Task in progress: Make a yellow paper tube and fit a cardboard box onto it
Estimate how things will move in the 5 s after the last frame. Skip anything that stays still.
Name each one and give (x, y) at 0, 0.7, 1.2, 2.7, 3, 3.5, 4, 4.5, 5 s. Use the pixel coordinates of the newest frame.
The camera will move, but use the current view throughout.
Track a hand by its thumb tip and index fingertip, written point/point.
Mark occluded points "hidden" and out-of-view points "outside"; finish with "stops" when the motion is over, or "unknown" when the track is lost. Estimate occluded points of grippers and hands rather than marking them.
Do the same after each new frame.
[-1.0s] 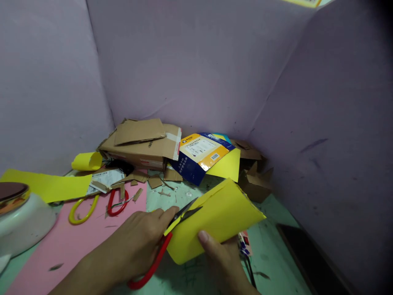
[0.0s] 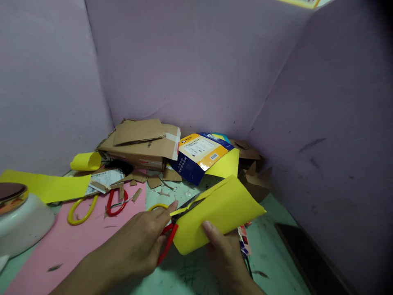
scissors with one red and one yellow handle: (171, 220) (171, 222) (173, 223) (175, 223) (174, 221) (175, 222) (174, 219) (133, 199) (155, 214)
yellow paper tube: (217, 214) (217, 213) (214, 218) (205, 227) (203, 228) (201, 231) (196, 235) (196, 230) (195, 230)
left hand: (164, 235)/(181, 217) (164, 234)/(186, 214) (163, 236)/(186, 208) (167, 243)/(184, 206) (162, 238)/(182, 202) (162, 241)/(182, 202) (164, 228)/(180, 199) (147, 183)/(147, 205) (169, 211)/(170, 212)
right hand: (204, 222)/(205, 198) (204, 222)/(204, 208) (195, 230)/(200, 207) (184, 243)/(184, 222) unknown

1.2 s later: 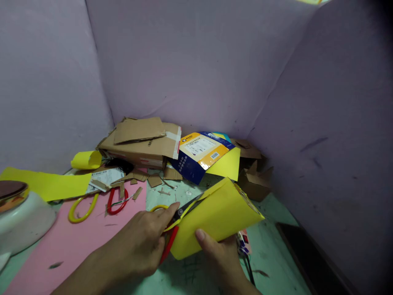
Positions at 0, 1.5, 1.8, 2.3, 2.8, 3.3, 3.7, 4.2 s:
scissors with one red and one yellow handle: (173, 222) (175, 222) (174, 220) (175, 221) (174, 218) (133, 197) (155, 213) (152, 207)
yellow paper tube: (214, 217) (205, 226) (203, 227) (201, 230) (196, 234) (196, 229) (195, 229) (195, 226)
left hand: (163, 235)/(186, 207) (167, 242)/(184, 205) (162, 237)/(182, 201) (162, 239)/(182, 201) (164, 227)/(180, 198) (147, 182)/(146, 203) (169, 210)/(170, 211) (149, 198)/(148, 192)
right hand: (195, 230)/(200, 206) (184, 242)/(184, 221) unknown

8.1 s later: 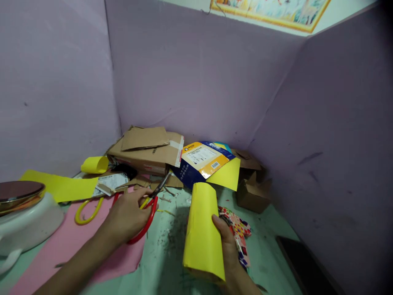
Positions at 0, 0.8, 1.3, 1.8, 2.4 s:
scissors with one red and one yellow handle: (150, 205) (132, 213) stops
yellow paper tube: (203, 231) (202, 231) (203, 223) (182, 232) (183, 228)
left hand: (155, 202)/(154, 196) (174, 225)/(177, 240) (185, 261)/(190, 208) (168, 236)/(173, 204) (168, 241)/(182, 215)
right hand: (213, 215)/(190, 230) (201, 228)/(193, 223) (202, 221)/(192, 217) (224, 207)/(228, 189) (200, 253)/(194, 203)

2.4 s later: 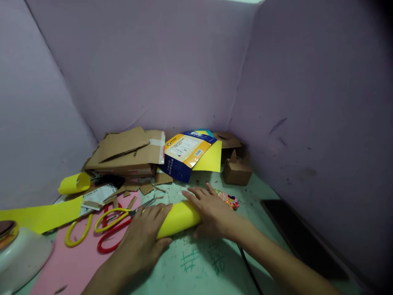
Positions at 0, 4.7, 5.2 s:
right hand: (196, 235)/(183, 193) (224, 169)/(250, 155) (240, 180)/(246, 153)

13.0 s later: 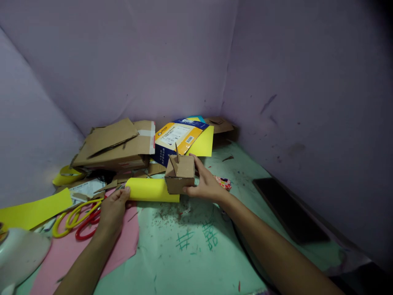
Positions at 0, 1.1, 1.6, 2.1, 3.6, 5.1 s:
small cardboard box: (180, 174) (180, 175) (183, 177) (186, 177) (225, 157) (225, 157)
colorful patterned glue gun: (223, 184) (223, 184) (223, 184) (223, 184) (217, 188) (217, 189)
right hand: (184, 190)/(185, 153) (184, 191)/(185, 155) (183, 190)/(187, 157) (186, 187)/(191, 158) (214, 193)/(228, 203) (229, 184)/(232, 188)

